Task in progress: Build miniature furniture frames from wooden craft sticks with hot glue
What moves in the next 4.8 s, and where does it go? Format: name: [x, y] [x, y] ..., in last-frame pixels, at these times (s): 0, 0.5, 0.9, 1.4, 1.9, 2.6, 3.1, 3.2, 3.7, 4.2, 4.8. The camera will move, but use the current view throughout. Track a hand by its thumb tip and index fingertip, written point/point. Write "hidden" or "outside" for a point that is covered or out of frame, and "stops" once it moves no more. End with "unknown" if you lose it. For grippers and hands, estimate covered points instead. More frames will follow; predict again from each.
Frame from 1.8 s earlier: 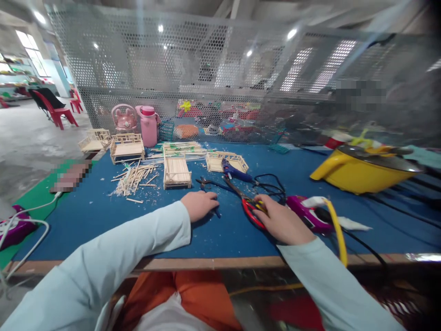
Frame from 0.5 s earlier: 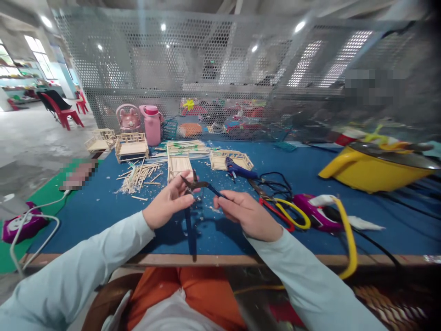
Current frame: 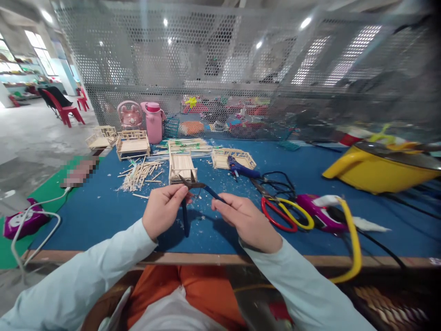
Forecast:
blue-handled cutting pliers: [196, 191] [202, 183] [229, 159] [245, 159] [240, 161] [205, 196] [210, 219] [212, 222] [217, 228] [216, 228] [224, 208]
blue hot glue gun: [240, 168] [240, 168] [240, 168] [240, 168] [240, 168] [240, 168] [240, 168] [240, 168] [231, 173] [227, 158] [234, 157]
miniature stick frame with low rail: [228, 159] [228, 159] [228, 159] [228, 159] [228, 159] [228, 159] [227, 157] [220, 162] [225, 169] stops
left hand: [189, 188]/[192, 200] [134, 174]/[133, 177] [181, 204]/[174, 223] [207, 215]/[213, 202] [215, 199]/[213, 192] [208, 199]/[210, 209] [209, 221]/[216, 241] [210, 223]/[217, 245] [216, 228]/[222, 250] [214, 229]/[221, 251] [224, 205]/[226, 226]
right hand: [212, 200]/[214, 214] [219, 193]/[218, 206] [245, 173]/[240, 185] [263, 175]/[256, 189] [259, 170]/[258, 182] [227, 168]/[223, 184] [216, 163]/[218, 167] [216, 170]/[219, 175] [245, 177]/[229, 169] [229, 164]/[227, 157] [238, 164]/[234, 157]

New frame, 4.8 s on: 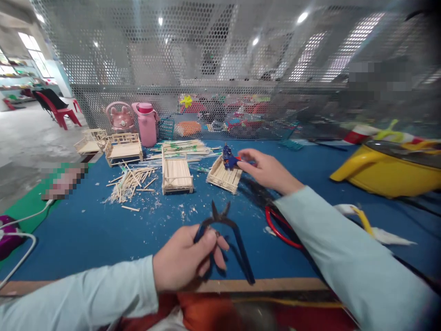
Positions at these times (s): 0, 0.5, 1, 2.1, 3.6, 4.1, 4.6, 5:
blue-handled cutting pliers: [222, 227] [224, 199] hidden [227, 198] stops
short wooden stick: [130, 209] [130, 209] [130, 209] [148, 198] [172, 210] [171, 214] [167, 211] [173, 213]
long wooden stick: hidden hidden hidden hidden [144, 185] [156, 202] stops
left hand: [221, 226]/[225, 247] [229, 219]/[224, 212] [118, 179]/[124, 177] [143, 200]/[147, 195] [141, 199]/[133, 211] [153, 170]/[152, 167] [149, 168]/[150, 165] [153, 201]/[158, 204]
right hand: [237, 169]/[233, 161] [241, 202]/[242, 213] [207, 197]/[209, 197] [174, 213]/[169, 210] [179, 209]/[179, 214] [177, 212]/[178, 218] [176, 212]/[171, 208] [192, 207]/[207, 216]

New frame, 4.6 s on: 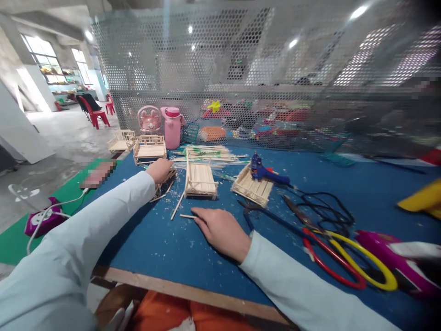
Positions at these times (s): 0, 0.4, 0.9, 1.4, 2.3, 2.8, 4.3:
blue-handled cutting pliers: [256, 212] [253, 213] [250, 215] [252, 202] [240, 214] [236, 219] [231, 225]
short wooden stick: [187, 216] [193, 219] [223, 214] [214, 209] [215, 198] [217, 201] [215, 209]
left hand: [171, 171]/[172, 168] [176, 203]/[180, 207] [222, 220]/[219, 234] [234, 227]/[214, 227] [215, 202]/[215, 214] [220, 210]/[218, 219] [214, 211]/[205, 230]
right hand: [197, 218]/[191, 213] [215, 215]/[230, 228] [258, 233]/[252, 220] [259, 230]/[265, 217] unknown

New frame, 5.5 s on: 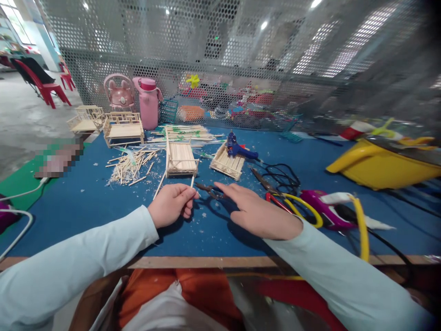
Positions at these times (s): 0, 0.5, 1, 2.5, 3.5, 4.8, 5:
blue-handled cutting pliers: [216, 193] [212, 195] [210, 201] [220, 190] [256, 186] stops
short wooden stick: [192, 183] [198, 186] [194, 189] [179, 196] hidden hidden [160, 193]
tiny cut stick piece: hidden hidden hidden [192, 196] [192, 202] [194, 189] [200, 173]
left hand: [197, 189]/[197, 199] [201, 194]/[197, 206] [200, 190]/[187, 214] [177, 192]/[174, 191] [181, 190]/[176, 195] [189, 182]/[188, 188] [173, 172]/[166, 164]
right hand: [234, 210]/[216, 183] [229, 211]/[207, 190] [218, 212]/[200, 201] [237, 204]/[224, 180] [194, 199]/[196, 202] [195, 189]/[188, 182] [204, 171]/[201, 172]

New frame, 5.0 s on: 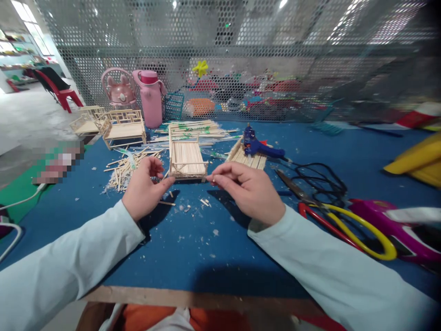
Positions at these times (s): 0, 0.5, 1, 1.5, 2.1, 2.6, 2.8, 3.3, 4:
miniature stick bed frame with tall rails: [187, 159] [190, 158] [193, 172] [195, 180] [193, 182] [197, 183] [196, 182] [198, 144] [196, 154]
tiny cut stick piece: [207, 178] [208, 166] [214, 182] [207, 187] [201, 187] [211, 187] [218, 186] hidden hidden
left hand: [175, 177]/[166, 168] [177, 175]/[171, 165] [198, 186]/[188, 185] [206, 188]/[205, 189] [207, 190]/[207, 181] [211, 192]/[206, 181] [208, 190]/[201, 184] [195, 158]/[201, 150] [184, 194]/[187, 194]
right hand: [212, 176]/[209, 178] [212, 169]/[210, 170] [213, 180]/[213, 177] [209, 183]/[206, 182] [206, 186]/[203, 182] [208, 192]/[213, 152] [215, 192]/[207, 152] [207, 160]/[202, 137] [210, 175]/[202, 135]

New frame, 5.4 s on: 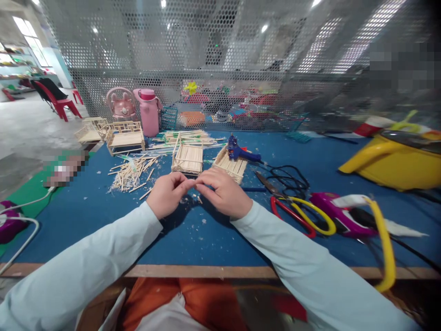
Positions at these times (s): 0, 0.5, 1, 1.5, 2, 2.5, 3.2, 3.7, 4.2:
scissors with red and yellow handles: [287, 204] [287, 204] [287, 204] [287, 204] [283, 201] [291, 198] [219, 176] [217, 181] [202, 195]
tiny cut stick piece: [195, 184] [193, 196] [199, 178] [194, 184] [194, 185] [194, 184] [199, 190] [191, 178] [178, 165]
left hand: [192, 178]/[185, 188] [182, 197]/[182, 198] [128, 168]/[133, 155] [193, 184]/[188, 196] [195, 186]/[192, 193] [196, 186]/[193, 190] [200, 189]/[201, 194] [196, 177]/[194, 184] [180, 164]/[180, 178]
right hand: [195, 184]/[197, 189] [195, 195]/[200, 202] [200, 178]/[202, 184] [197, 184]/[194, 184] [284, 206]/[286, 206] [300, 210]/[299, 192] [199, 188]/[204, 173] [197, 183]/[200, 175] [197, 203]/[187, 193]

